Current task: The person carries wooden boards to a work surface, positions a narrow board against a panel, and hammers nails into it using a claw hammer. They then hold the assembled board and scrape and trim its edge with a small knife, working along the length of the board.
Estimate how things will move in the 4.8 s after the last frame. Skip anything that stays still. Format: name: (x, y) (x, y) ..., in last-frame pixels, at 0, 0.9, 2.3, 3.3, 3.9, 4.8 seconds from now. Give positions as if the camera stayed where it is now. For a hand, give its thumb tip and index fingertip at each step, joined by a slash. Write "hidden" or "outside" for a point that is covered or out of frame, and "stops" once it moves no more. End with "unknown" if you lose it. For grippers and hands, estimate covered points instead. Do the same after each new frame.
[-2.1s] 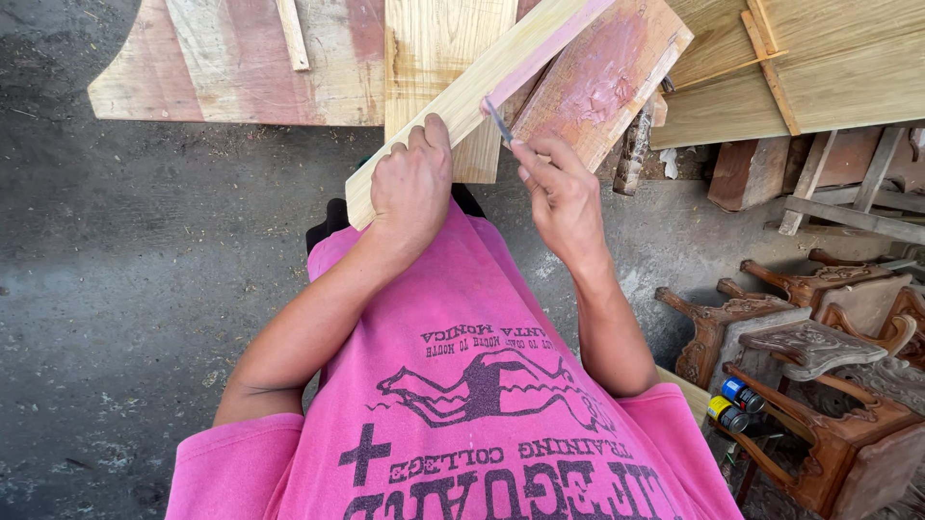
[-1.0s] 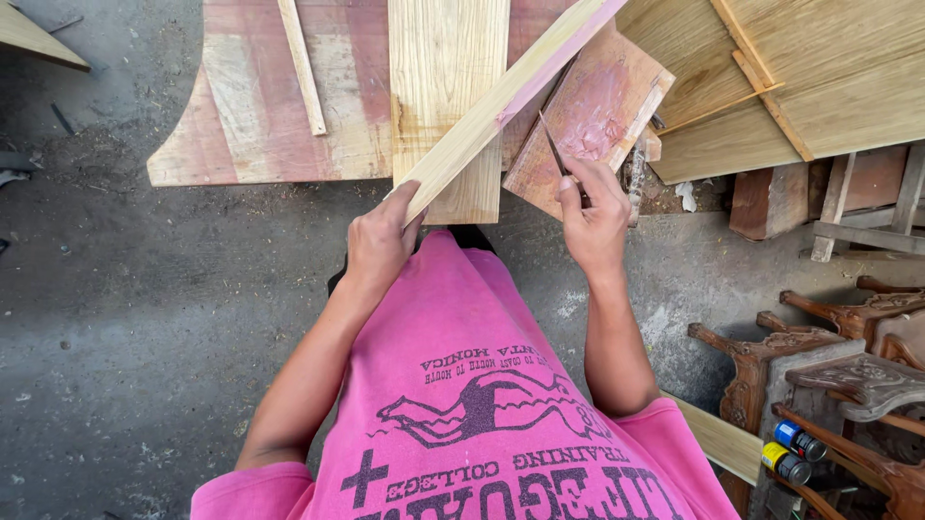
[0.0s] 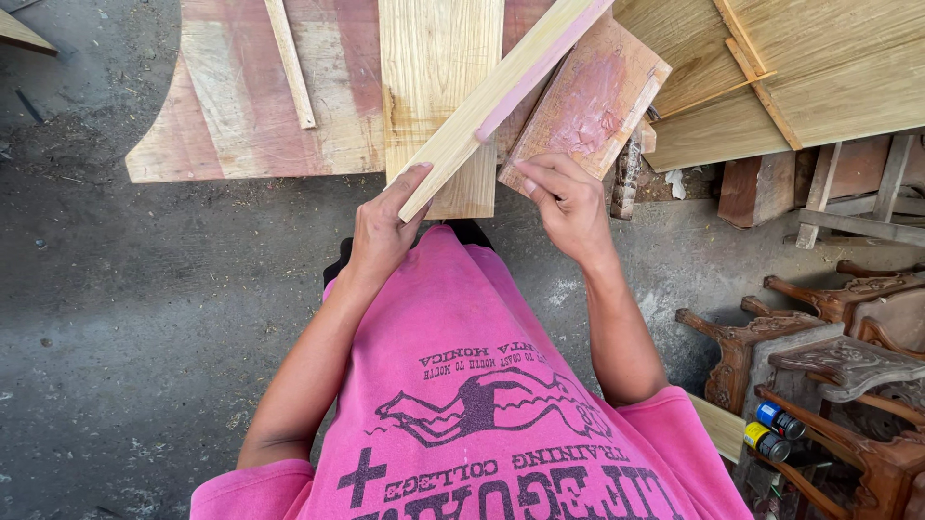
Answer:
small knife: (512, 165) (522, 146) (522, 165) (476, 176) (496, 162) (517, 171)
right hand: (529, 180)/(522, 159) (532, 178)/(528, 154) (540, 202)/(537, 179) (486, 211)/(480, 187) (512, 195)/(504, 171) (527, 196)/(522, 173)

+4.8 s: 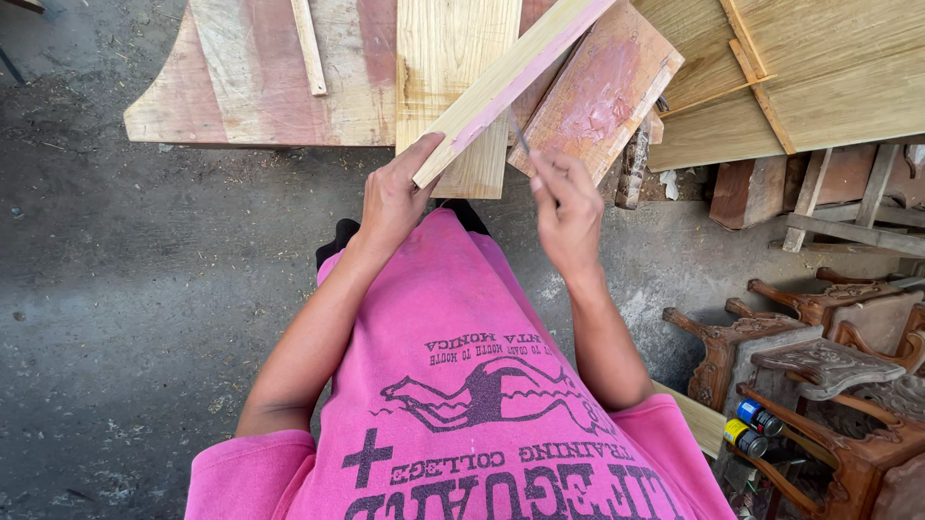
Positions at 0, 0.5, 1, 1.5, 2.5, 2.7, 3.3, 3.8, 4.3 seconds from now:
light wooden board with pink-coated edge: (525, 61) (528, 59) (523, 61) (525, 62) (501, 78) (503, 72) (525, 55) stops
small knife: (529, 153) (481, 173) (498, 164) (466, 171) (587, 150) (583, 152) (484, 167) (492, 172) (466, 173)
left hand: (439, 171)/(438, 133) (442, 166)/(439, 131) (441, 166)/(436, 129) (442, 168)/(438, 132) (421, 174)/(415, 139) (421, 174)/(415, 138) (430, 169)/(421, 129) (434, 169)/(431, 131) (428, 171)/(435, 128)
right hand: (537, 180)/(535, 155) (510, 202)/(497, 180) (519, 199)/(510, 173) (486, 206)/(475, 182) (592, 180)/(593, 160) (588, 181)/(589, 159) (506, 189)/(502, 170) (512, 208)/(506, 182) (492, 212)/(477, 183)

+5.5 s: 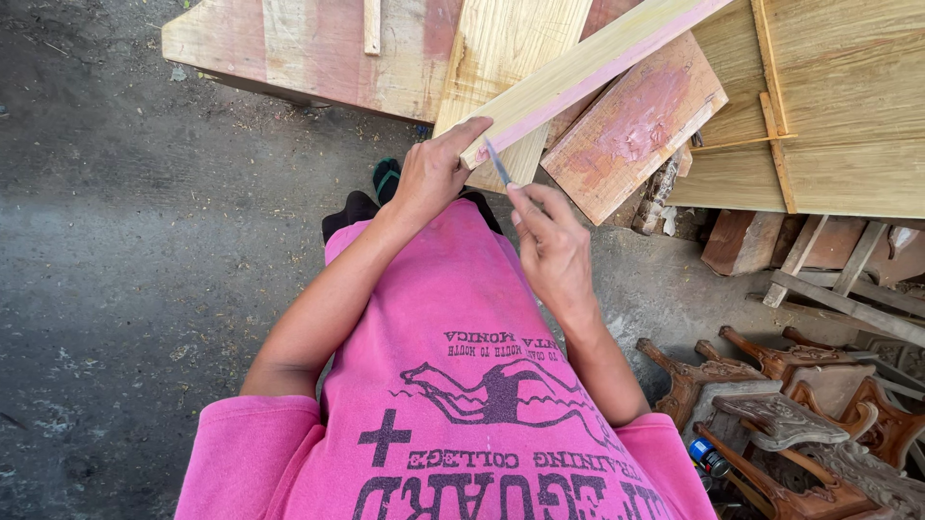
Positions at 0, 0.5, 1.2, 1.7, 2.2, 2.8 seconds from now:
light wooden board with pink-coated edge: (597, 64) (599, 61) (588, 67) (581, 71) (575, 71) (567, 64)
small knife: (502, 172) (483, 194) (502, 170) (486, 197) (481, 188) (637, 147)
left hand: (465, 161)/(485, 118) (472, 158)/(482, 117) (470, 158)/(479, 119) (460, 157)/(478, 116) (460, 157)/(472, 116) (424, 156)/(427, 121)
right hand: (518, 216)/(512, 187) (510, 228)/(500, 201) (522, 210)/(516, 183) (519, 232)/(504, 205) (513, 221)/(500, 196) (635, 176)/(641, 155)

